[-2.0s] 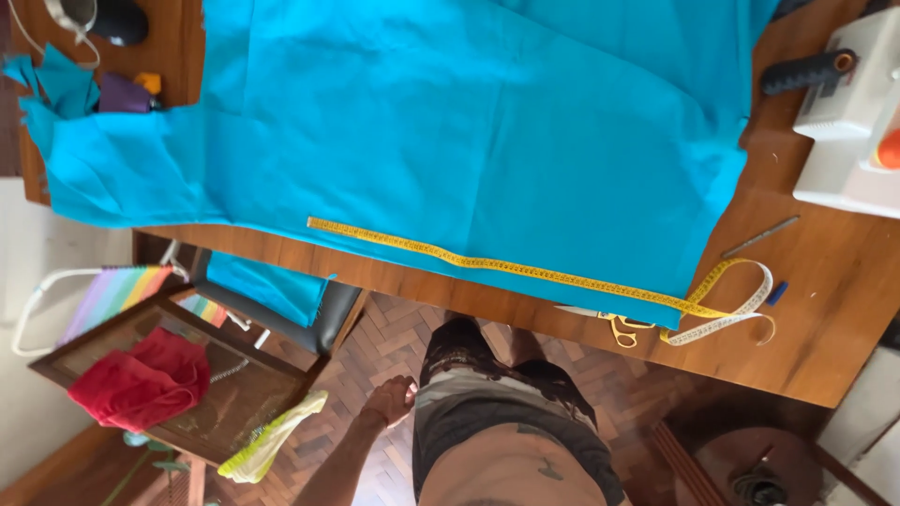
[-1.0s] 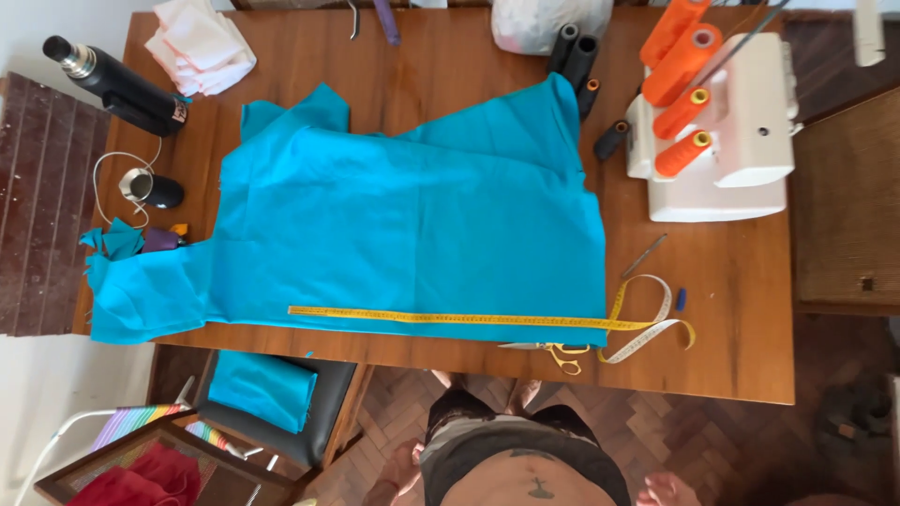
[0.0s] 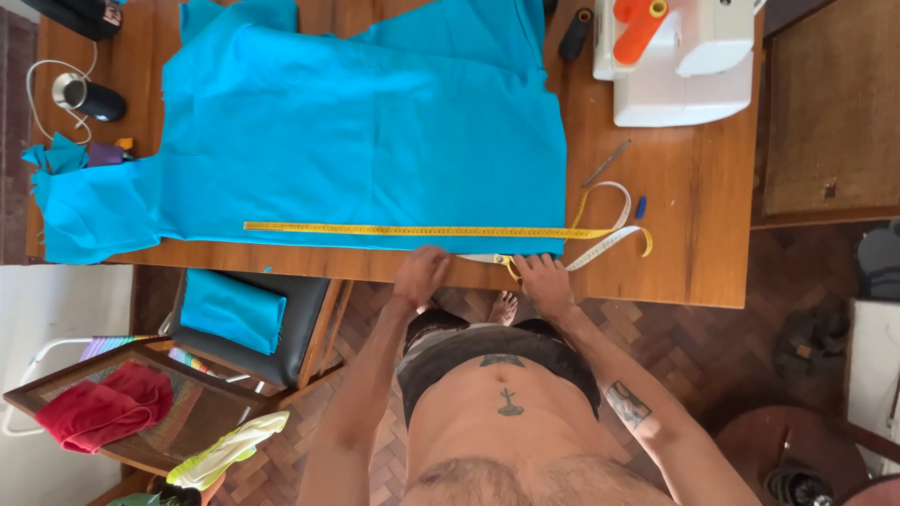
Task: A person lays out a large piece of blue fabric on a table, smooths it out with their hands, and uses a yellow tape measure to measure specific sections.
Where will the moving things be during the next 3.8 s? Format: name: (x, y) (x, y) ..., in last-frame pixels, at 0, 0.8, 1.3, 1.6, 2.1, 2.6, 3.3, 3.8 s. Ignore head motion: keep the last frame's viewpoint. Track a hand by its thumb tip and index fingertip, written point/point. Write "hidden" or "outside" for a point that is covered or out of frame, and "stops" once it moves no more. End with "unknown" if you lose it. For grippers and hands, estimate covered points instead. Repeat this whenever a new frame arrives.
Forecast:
gold-handled scissors: (505, 261) (503, 260) (500, 257) (501, 255) (493, 255) (479, 255) (475, 257) (464, 253)
left hand: (450, 261)/(449, 257) (473, 241)/(489, 191) (475, 242)/(491, 190) (479, 241)/(492, 190) (482, 241)/(494, 189) (482, 241)/(493, 189) (483, 235)/(487, 182) (449, 237)/(460, 180)
right hand: (521, 273)/(514, 257) (511, 280)/(506, 252) (511, 280)/(505, 251) (517, 273)/(503, 250) (508, 273)/(495, 249) (492, 276)/(490, 256) (485, 282)/(492, 258) (474, 274)/(479, 258)

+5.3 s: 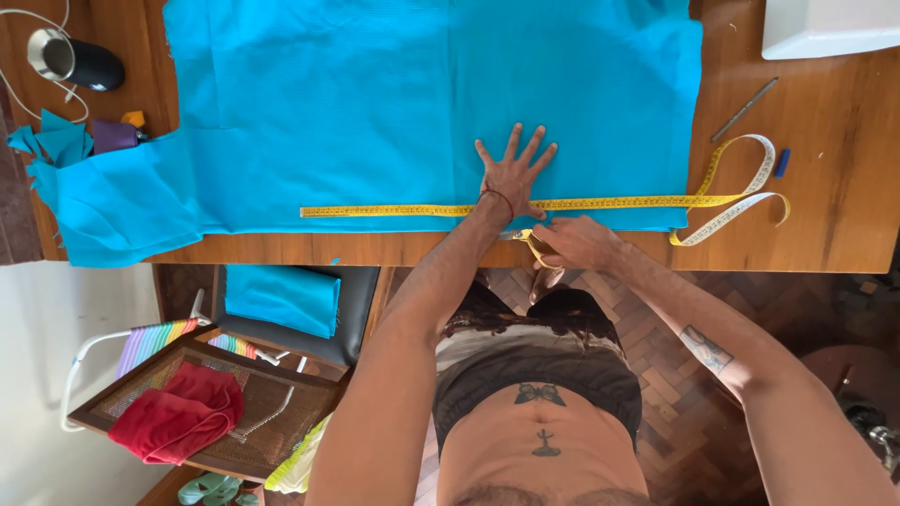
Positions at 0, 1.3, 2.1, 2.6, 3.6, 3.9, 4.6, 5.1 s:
gold-handled scissors: (526, 236) (514, 249) (509, 238) (505, 239) (498, 236) (486, 237) (476, 237) (468, 237)
left hand: (542, 214)/(558, 147) (486, 214)/(502, 145) (486, 214)/(502, 142) (485, 214)/(501, 142) (486, 217)/(501, 144) (484, 217)/(501, 145) (483, 216)/(502, 144) (485, 223)/(500, 144)
right hand: (540, 260)/(541, 239) (524, 274)/(524, 248) (518, 272)/(521, 241) (517, 271)/(519, 242) (515, 261)/(508, 232) (505, 262)/(495, 230) (487, 265)/(483, 233) (482, 257)/(484, 241)

